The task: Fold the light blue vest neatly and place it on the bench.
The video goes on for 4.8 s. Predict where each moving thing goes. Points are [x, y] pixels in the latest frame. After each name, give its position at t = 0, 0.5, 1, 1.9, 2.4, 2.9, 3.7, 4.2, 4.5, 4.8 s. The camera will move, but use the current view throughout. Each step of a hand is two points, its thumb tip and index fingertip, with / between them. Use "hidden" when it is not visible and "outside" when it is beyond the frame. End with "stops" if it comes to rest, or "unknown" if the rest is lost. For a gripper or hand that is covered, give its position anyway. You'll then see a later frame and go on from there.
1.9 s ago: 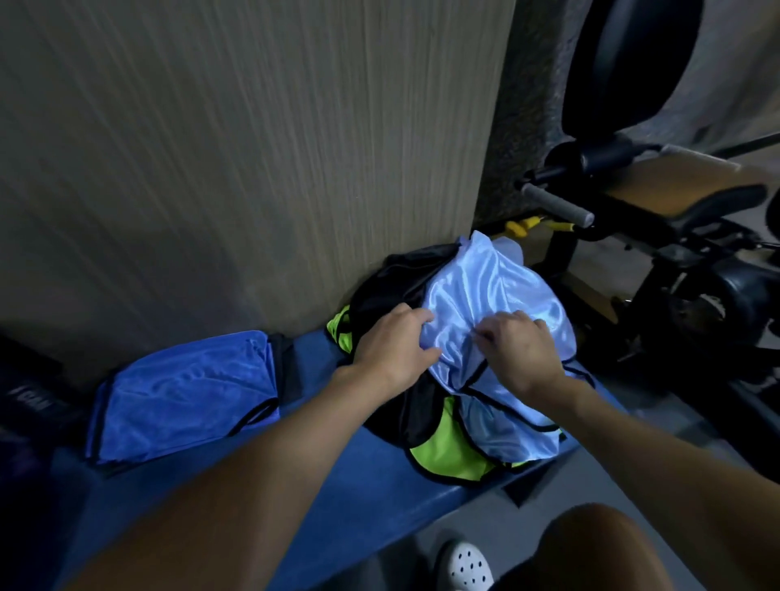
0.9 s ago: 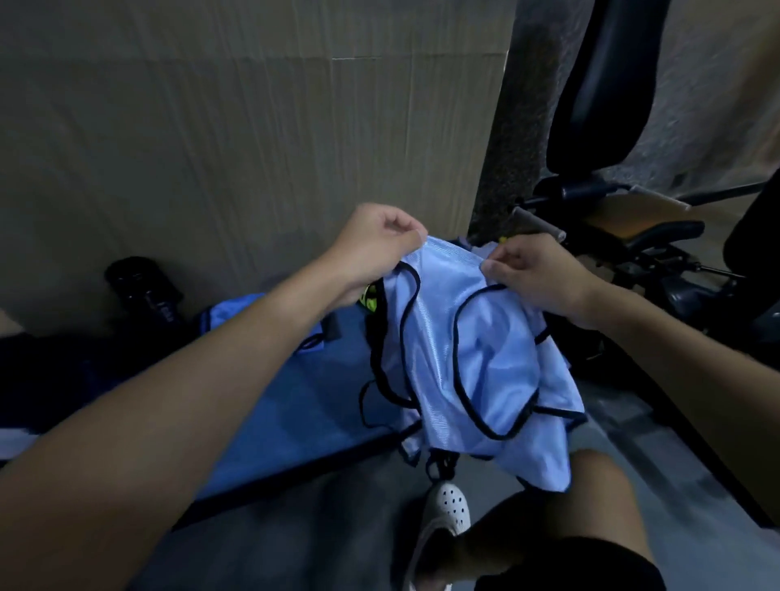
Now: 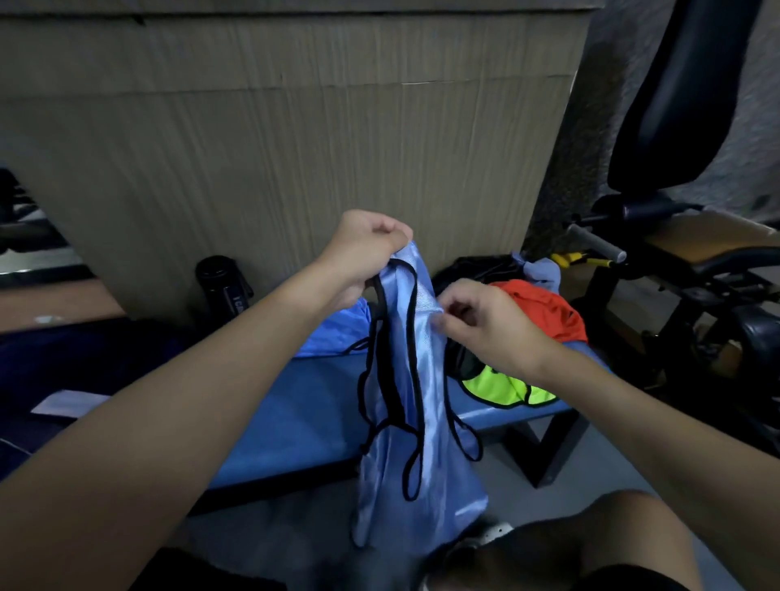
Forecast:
light blue vest with black trim: [412, 408] [442, 405] [446, 396] [414, 397] [429, 398] [411, 401] [420, 413] [394, 390] [401, 413] [412, 403]
left hand: [402, 239]/[413, 239] [439, 282]/[431, 269] [406, 233]/[414, 236] [394, 233]/[402, 241] [373, 264]/[399, 263] [415, 237]/[418, 249] [408, 327]/[382, 332] [336, 255]/[316, 263] [415, 347]/[415, 318] [399, 331]/[391, 334]
right hand: [432, 316]/[443, 323] [440, 251]/[457, 265] [453, 270]/[453, 278] [433, 255]/[462, 256] [436, 273]/[453, 264] [419, 278]/[434, 271] [415, 309]/[413, 321] [444, 332]/[459, 340] [419, 335]/[420, 336] [420, 336]/[432, 336]

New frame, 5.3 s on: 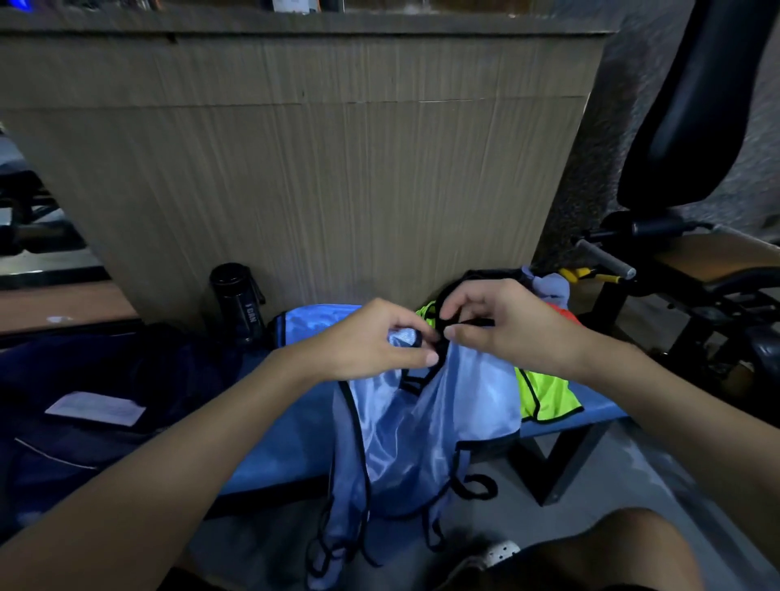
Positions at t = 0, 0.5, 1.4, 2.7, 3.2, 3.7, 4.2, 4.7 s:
light blue vest with black trim: [414, 439] [413, 443] [406, 429] [420, 421] [431, 412] [429, 409] [420, 403] [442, 406]
left hand: [436, 356]/[440, 346] [426, 338]/[426, 344] [405, 312]/[404, 268] [412, 300]/[423, 305] [405, 299]/[403, 293] [415, 291]/[412, 282] [404, 283]/[398, 270] [403, 280]/[399, 249]
right hand: [443, 333]/[443, 327] [468, 347]/[432, 327] [425, 321]/[421, 329] [463, 303]/[477, 318] [473, 289]/[481, 295] [480, 312]/[470, 322] [472, 284]/[468, 302] [479, 281]/[477, 279]

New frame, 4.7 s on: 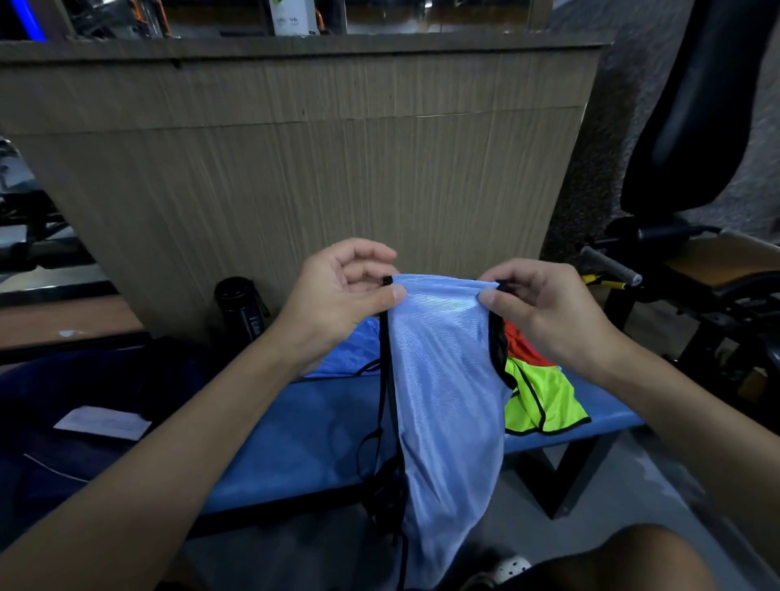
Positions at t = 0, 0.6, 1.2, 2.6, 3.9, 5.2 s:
light blue vest with black trim: [441, 420] [439, 413] [467, 417] [404, 368] [468, 371] [432, 372]
left hand: [401, 294]/[396, 264] [426, 295]/[408, 257] [454, 295]/[442, 266] [352, 318]/[343, 337] [449, 318]/[449, 320] [324, 402]/[328, 398]
right hand: [477, 294]/[474, 292] [478, 285]/[481, 300] [470, 275]/[475, 285] [518, 252]/[544, 279] [521, 319]/[531, 298] [382, 400]/[369, 399]

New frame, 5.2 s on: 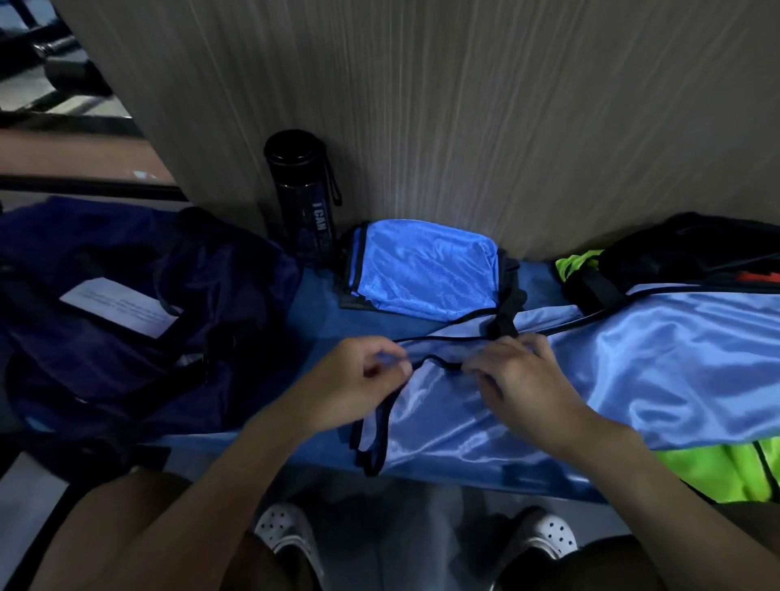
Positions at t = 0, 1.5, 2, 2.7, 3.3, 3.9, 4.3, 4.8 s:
light blue vest with black trim: [597, 372] [569, 377] [575, 378] [576, 381] [576, 377] [616, 390] [627, 382] [601, 377]
left hand: [403, 366]/[409, 360] [375, 329]/[395, 322] [378, 328]/[396, 325] [384, 334]/[400, 333] [419, 349]/[421, 346] [416, 367]/[440, 362] [483, 413]/[461, 364] [463, 399]/[455, 354]
right hand: [487, 379]/[466, 369] [429, 391]/[422, 384] [431, 407]/[428, 405] [434, 392]/[434, 394] [444, 349]/[449, 335] [502, 416]/[508, 388] [483, 374]/[471, 336] [460, 386]/[452, 371]

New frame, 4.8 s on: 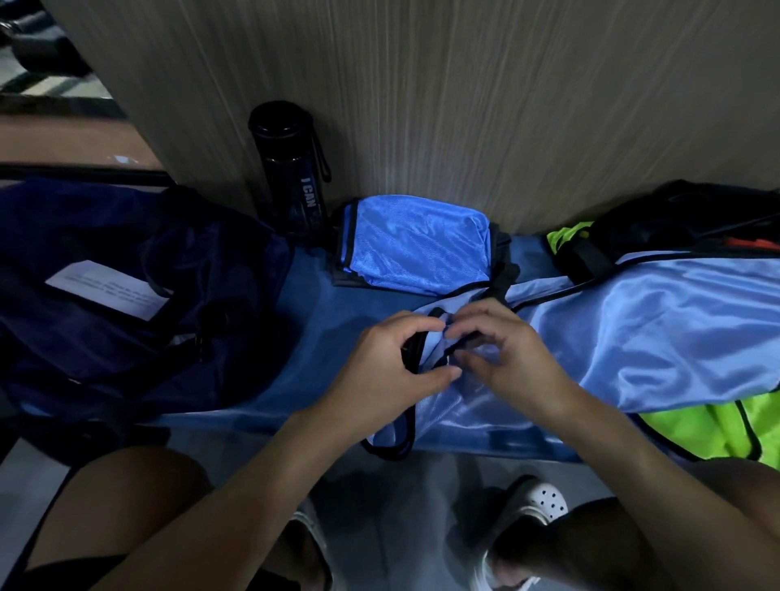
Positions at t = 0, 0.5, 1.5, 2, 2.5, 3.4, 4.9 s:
light blue vest with black trim: [591, 341] [586, 342] [584, 344] [581, 344] [577, 342] [580, 342] [543, 349]
left hand: [456, 367]/[448, 325] [433, 347]/[439, 332] [430, 336]/[433, 315] [430, 332]/[422, 301] [425, 336]/[429, 314] [399, 319]/[389, 327] [341, 326]/[336, 305]
right hand: [453, 356]/[445, 341] [455, 333]/[447, 329] [455, 335]/[451, 341] [443, 347]/[443, 343] [439, 336]/[435, 327] [459, 332]/[447, 337] [372, 306]/[360, 276]

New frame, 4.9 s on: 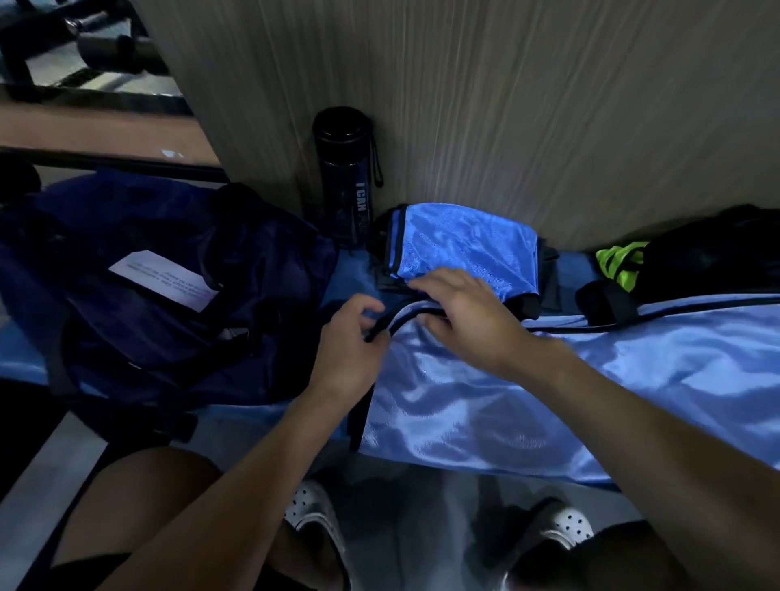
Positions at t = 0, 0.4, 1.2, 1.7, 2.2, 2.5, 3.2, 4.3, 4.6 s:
light blue vest with black trim: [603, 372] [618, 392] [600, 383] [611, 404] [573, 401] [600, 415] [660, 419] [672, 406] [651, 407]
left hand: [388, 331]/[385, 310] [423, 364]/[443, 345] [448, 365]/[454, 318] [428, 385]/[440, 331] [461, 389]/[466, 341] [623, 351]/[612, 344] outside outside outside
right hand: [421, 314]/[409, 283] [520, 381]/[524, 376] [516, 358]/[523, 331] [496, 381]/[511, 353] [555, 380]/[570, 355] [690, 384]/[694, 351] outside outside outside

